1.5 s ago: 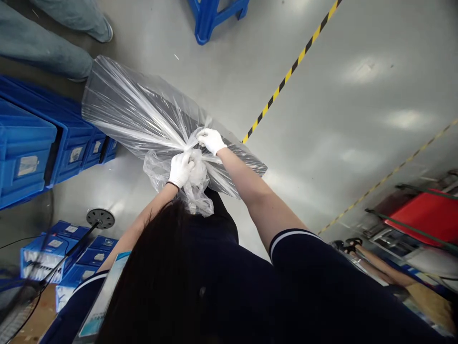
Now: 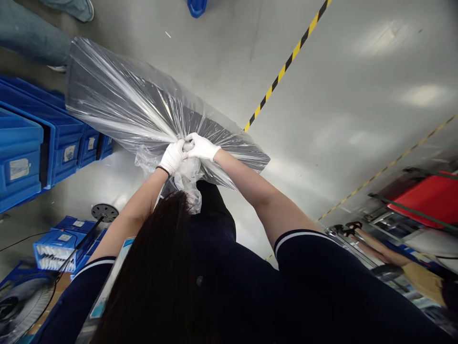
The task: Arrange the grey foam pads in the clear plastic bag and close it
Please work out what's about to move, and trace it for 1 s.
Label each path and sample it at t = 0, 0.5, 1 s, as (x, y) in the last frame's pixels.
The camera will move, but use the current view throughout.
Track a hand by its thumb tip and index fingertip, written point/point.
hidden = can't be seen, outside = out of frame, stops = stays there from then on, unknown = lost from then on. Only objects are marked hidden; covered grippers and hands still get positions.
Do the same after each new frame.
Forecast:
right hand: (189, 156)/(186, 142) (188, 147)/(191, 142) (188, 142)/(187, 139)

